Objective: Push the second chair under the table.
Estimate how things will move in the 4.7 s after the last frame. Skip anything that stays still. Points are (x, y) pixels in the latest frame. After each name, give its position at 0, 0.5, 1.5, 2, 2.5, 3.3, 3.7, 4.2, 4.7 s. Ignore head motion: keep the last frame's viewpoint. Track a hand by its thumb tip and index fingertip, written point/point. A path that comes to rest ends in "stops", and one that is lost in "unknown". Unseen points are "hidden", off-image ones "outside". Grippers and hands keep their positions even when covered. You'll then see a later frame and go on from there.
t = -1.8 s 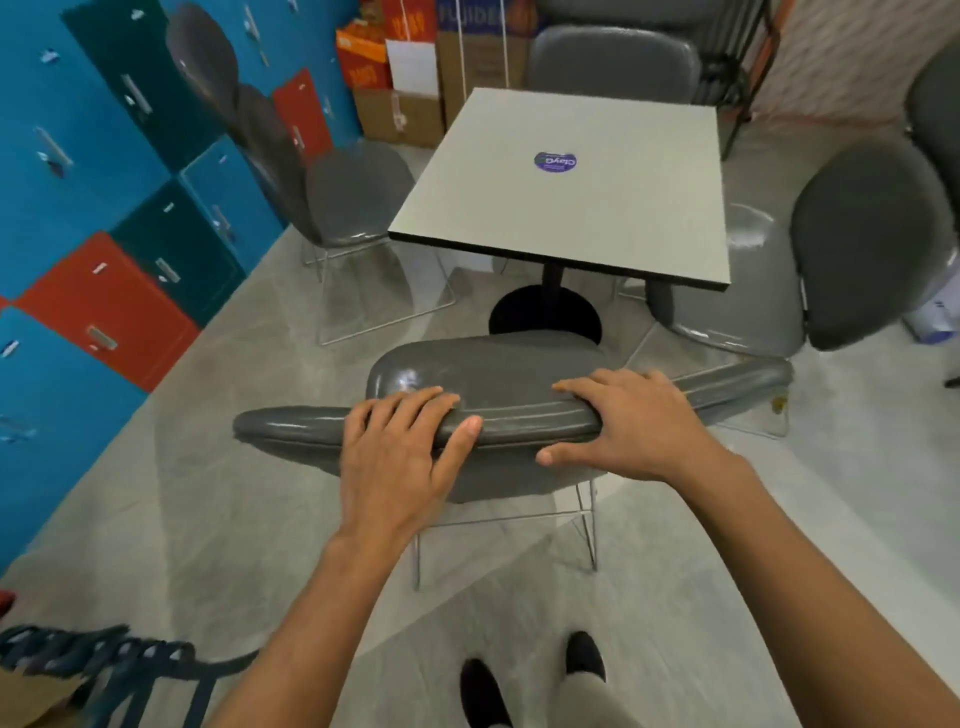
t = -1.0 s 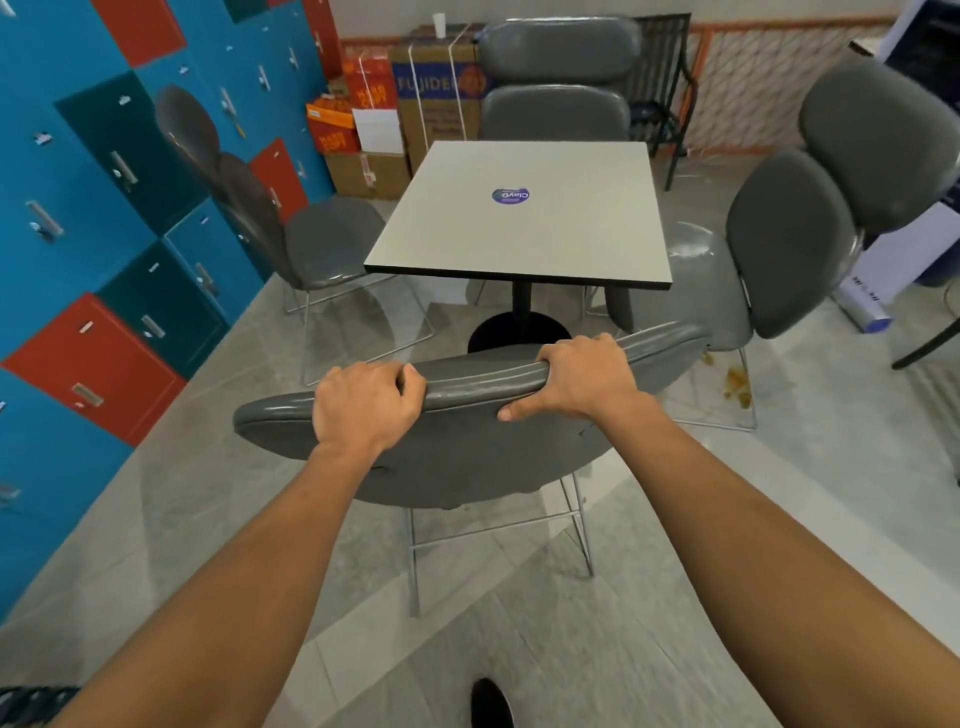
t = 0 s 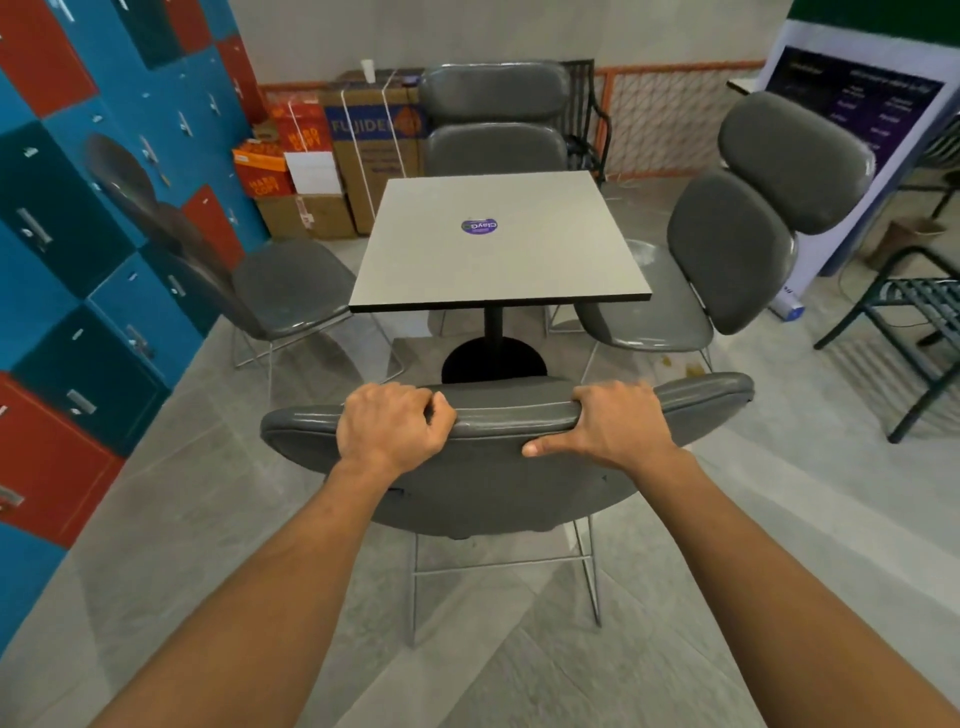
gray padded chair with wire legs: (502, 462) (487, 426) (488, 391) (486, 384) (488, 375) (535, 429) stops
left hand: (437, 394)/(414, 431) (421, 360)/(405, 398) (437, 328)/(423, 361) (435, 318)/(419, 353) (435, 317)/(422, 349) (387, 349)/(372, 321) (251, 361)/(224, 317) (122, 374)/(95, 335) (122, 321)/(101, 292)
right hand: (525, 445)/(583, 423) (509, 407)/(574, 394) (518, 366)/(568, 351) (513, 356)/(565, 343) (513, 351)/(563, 342) (491, 352)/(511, 319) (284, 367)/(301, 319) (167, 370)/(194, 325) (159, 308)/(188, 278)

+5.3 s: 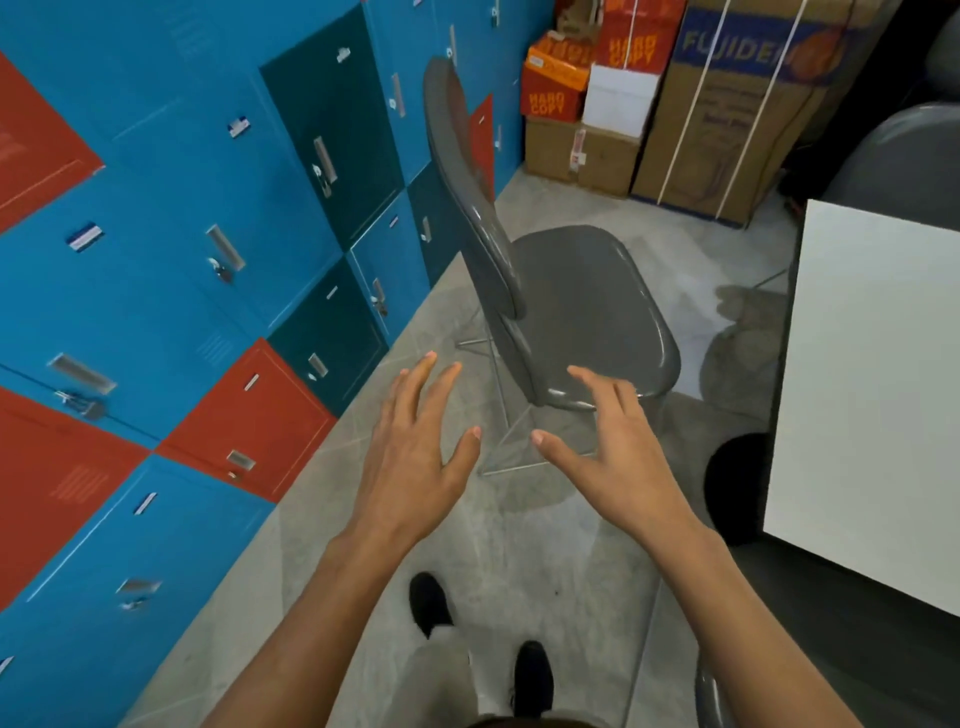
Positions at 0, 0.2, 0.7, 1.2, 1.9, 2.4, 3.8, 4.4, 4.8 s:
gray padded chair with wire legs: (540, 300) (540, 300) (540, 300) (540, 300) (540, 300) (535, 293) (571, 289) (595, 320) (592, 324)
left hand: (475, 426)/(452, 362) (450, 351)/(431, 296) (404, 190)/(401, 147) (425, 113)/(432, 90) (449, 87)/(467, 103) (451, 94)/(449, 117) (505, 73)/(495, 93) (573, 78)/(562, 93) (577, 78)/(569, 98)
right hand: (535, 433)/(572, 366) (505, 356)/(545, 302) (432, 195)/(479, 169) (424, 139)/(463, 123) (412, 119)/(474, 109) (425, 145)/(475, 163) (456, 125)/(475, 163) (499, 121)/(500, 159) (503, 110)/(507, 155)

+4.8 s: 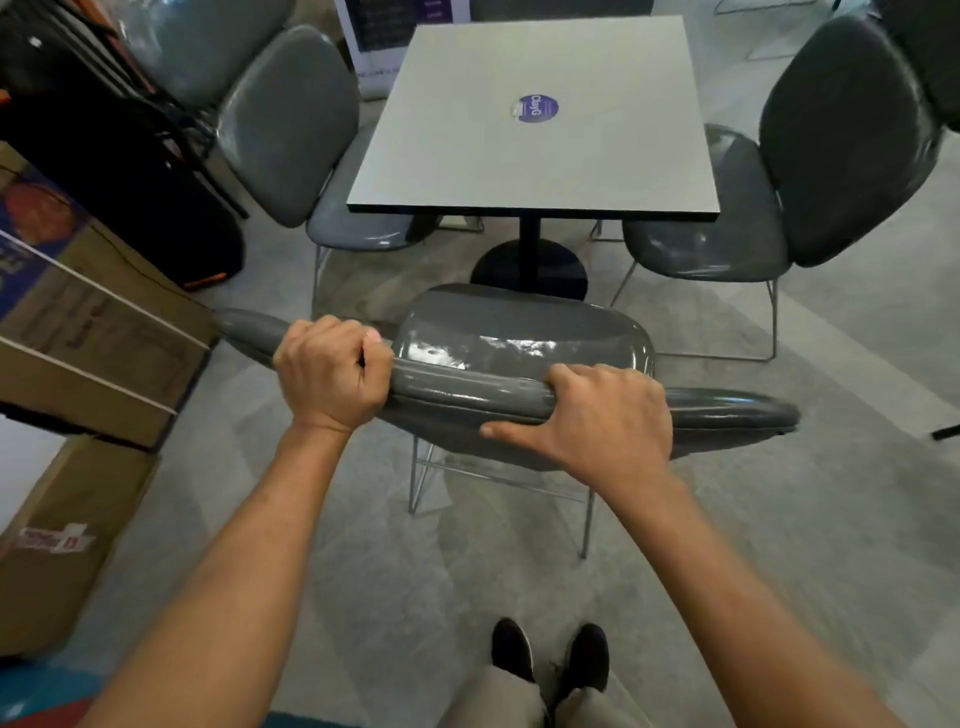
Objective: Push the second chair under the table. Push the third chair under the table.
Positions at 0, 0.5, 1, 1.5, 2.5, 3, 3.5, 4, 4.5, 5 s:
gray padded chair with wire legs: (510, 387) (506, 391) (495, 396) (501, 380) (514, 348) (513, 352) (513, 353) (509, 346) stops
left hand: (366, 326)/(366, 355) (385, 323)/(365, 361) (365, 345)/(347, 399) (366, 307)/(357, 350) (395, 246)/(387, 291) (398, 263)/(393, 306) (398, 268)/(387, 308) (390, 271)/(398, 292) (288, 295)/(277, 255) (68, 334)/(48, 301)
right hand: (481, 425)/(558, 405) (477, 425)/(553, 391) (473, 449)/(548, 405) (488, 399)/(564, 369) (515, 322)/(590, 311) (518, 328)/(595, 319) (510, 333)/(588, 324) (511, 338)/(572, 322) (373, 310)/(396, 260) (63, 301)/(84, 255)

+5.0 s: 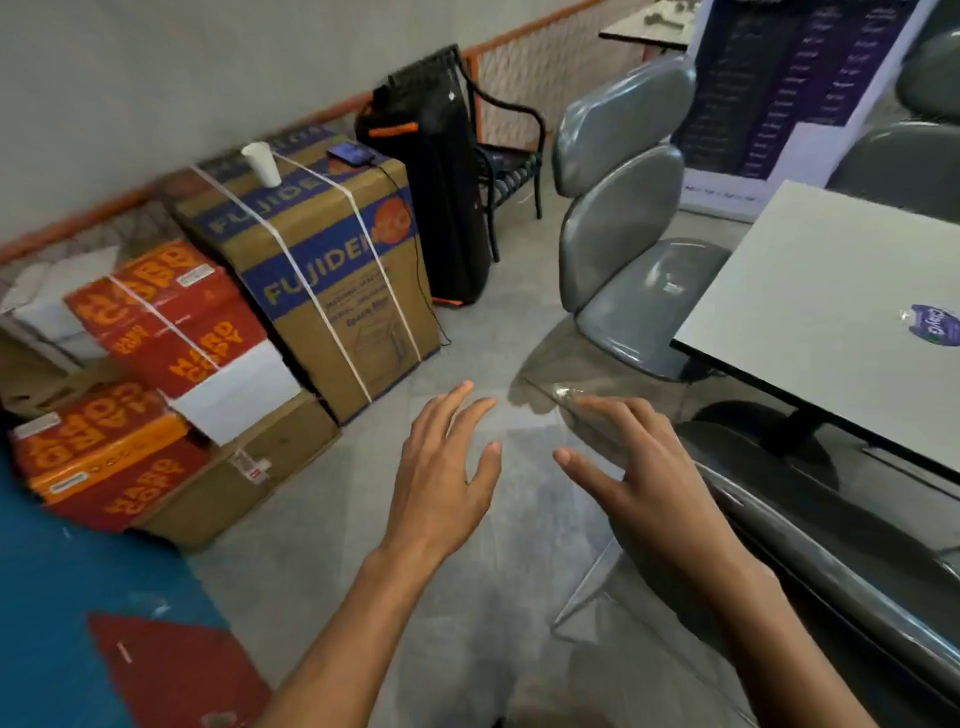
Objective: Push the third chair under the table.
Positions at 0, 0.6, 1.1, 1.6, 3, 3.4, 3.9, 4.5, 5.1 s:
gray padded chair with wire legs: (638, 255) (638, 255) (638, 255) (638, 255) (638, 255) (638, 234) (634, 219) (652, 204) (632, 192)
left hand: (493, 443)/(487, 399) (425, 271)/(421, 244) (443, 184)/(443, 165) (475, 114)/(482, 100) (668, 56)/(678, 69) (665, 56)/(665, 79) (658, 60)/(651, 75) (692, 59)/(685, 68) (658, 60)/(651, 75)
right hand: (559, 452)/(573, 396) (471, 249)/(489, 232) (483, 165)/(503, 153) (522, 102)/(542, 93) (608, 74)/(633, 91) (602, 81)/(616, 108) (597, 78)/(606, 106) (626, 77)/(619, 104) (598, 81)/(596, 107)

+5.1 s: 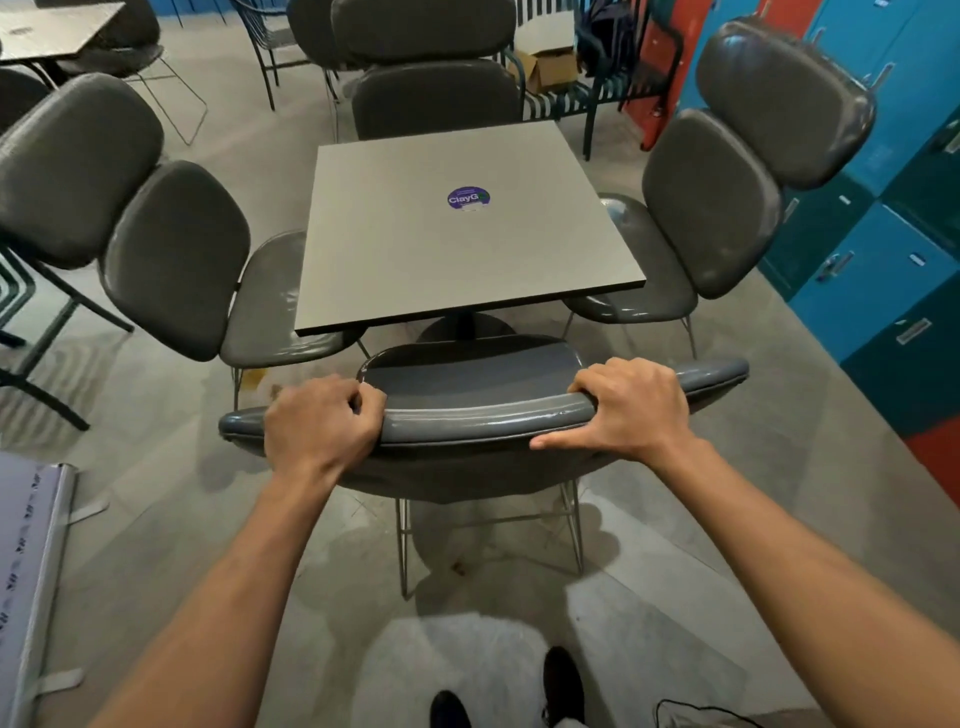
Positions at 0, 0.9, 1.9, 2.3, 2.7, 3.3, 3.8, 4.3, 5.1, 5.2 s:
gray padded chair with wire legs: (480, 428) (495, 410) (485, 406) (486, 405) (485, 412) (485, 409) (494, 408) stops
left hand: (366, 385)/(356, 421) (408, 359)/(403, 395) (382, 344)/(376, 379) (377, 344)/(374, 379) (375, 349)/(373, 382) (371, 345)/(370, 377) (388, 348)/(386, 376) (366, 430)/(340, 388) (16, 530)/outside outside
right hand: (535, 432)/(585, 402) (572, 386)/(619, 354) (541, 378)/(600, 359) (538, 378)/(599, 355) (539, 381)/(597, 357) (539, 379)/(594, 355) (546, 380)/(583, 355) (453, 427)/(453, 374) (81, 508)/(101, 438) (68, 495)/(86, 426)

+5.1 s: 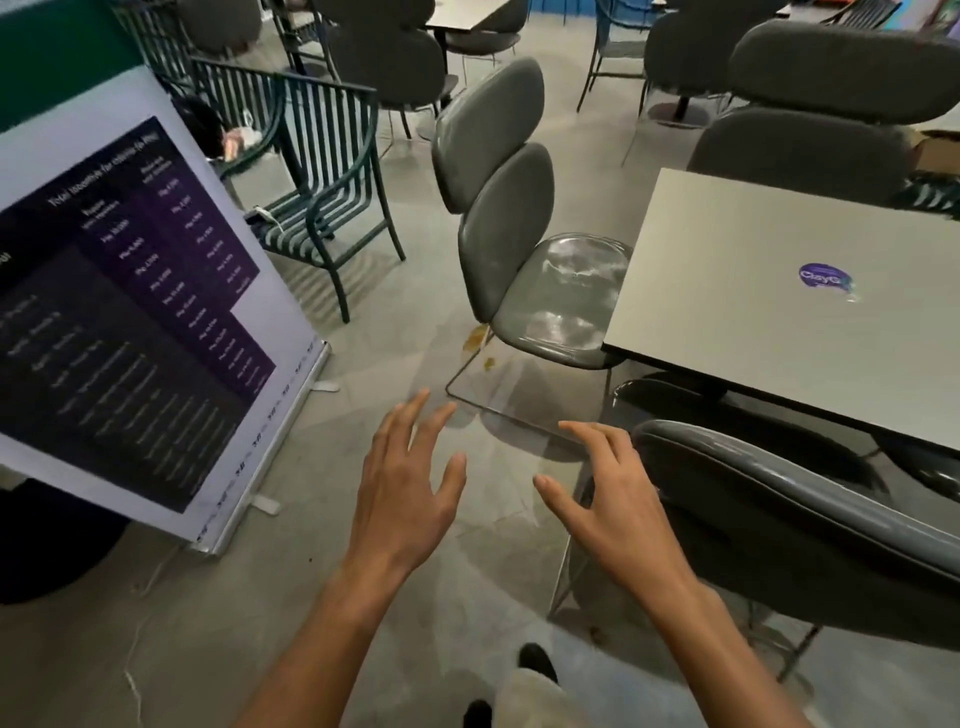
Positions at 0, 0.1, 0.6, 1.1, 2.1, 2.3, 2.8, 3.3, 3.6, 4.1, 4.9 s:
left hand: (461, 455)/(450, 401) (446, 434)/(435, 381) (415, 290)/(408, 255) (403, 202)/(400, 176) (429, 113)/(438, 91) (449, 96)/(461, 78) (498, 68)/(514, 58) (518, 67)/(532, 74) (518, 63)/(510, 79) (514, 58)/(509, 77) (522, 57)/(511, 74)
right hand: (537, 476)/(562, 416) (517, 452)/(542, 394) (472, 284)/(495, 251) (452, 192)/(473, 171) (437, 97)/(461, 91) (453, 79)/(478, 76) (480, 69)/(504, 69) (479, 75)/(496, 80) (457, 88)/(471, 101) (474, 89)/(464, 111) (474, 97)/(465, 112)

